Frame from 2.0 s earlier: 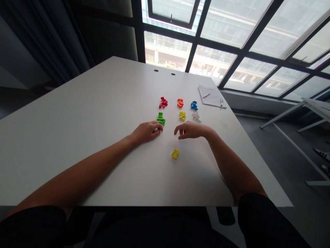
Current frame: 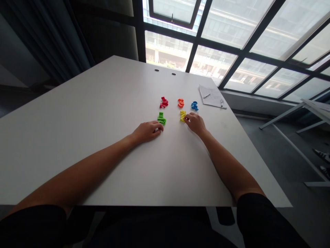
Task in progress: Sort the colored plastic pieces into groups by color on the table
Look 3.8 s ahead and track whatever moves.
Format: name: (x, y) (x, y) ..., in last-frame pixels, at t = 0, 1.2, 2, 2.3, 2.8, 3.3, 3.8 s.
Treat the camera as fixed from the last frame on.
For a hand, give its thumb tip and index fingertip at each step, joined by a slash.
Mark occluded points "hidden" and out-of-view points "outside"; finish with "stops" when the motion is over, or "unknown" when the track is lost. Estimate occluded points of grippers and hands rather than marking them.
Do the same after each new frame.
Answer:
left hand: (160, 131)/(162, 132) (160, 129)/(165, 122) (162, 140)/(166, 140) (162, 137)/(166, 133) (164, 144)/(167, 131) (164, 144)/(167, 131) (159, 134)/(159, 135)
right hand: (185, 119)/(185, 120) (174, 127)/(172, 128) (177, 138)/(173, 131) (169, 150)/(176, 125) (169, 151)/(173, 131) (169, 151)/(173, 131) (176, 141)/(179, 146)

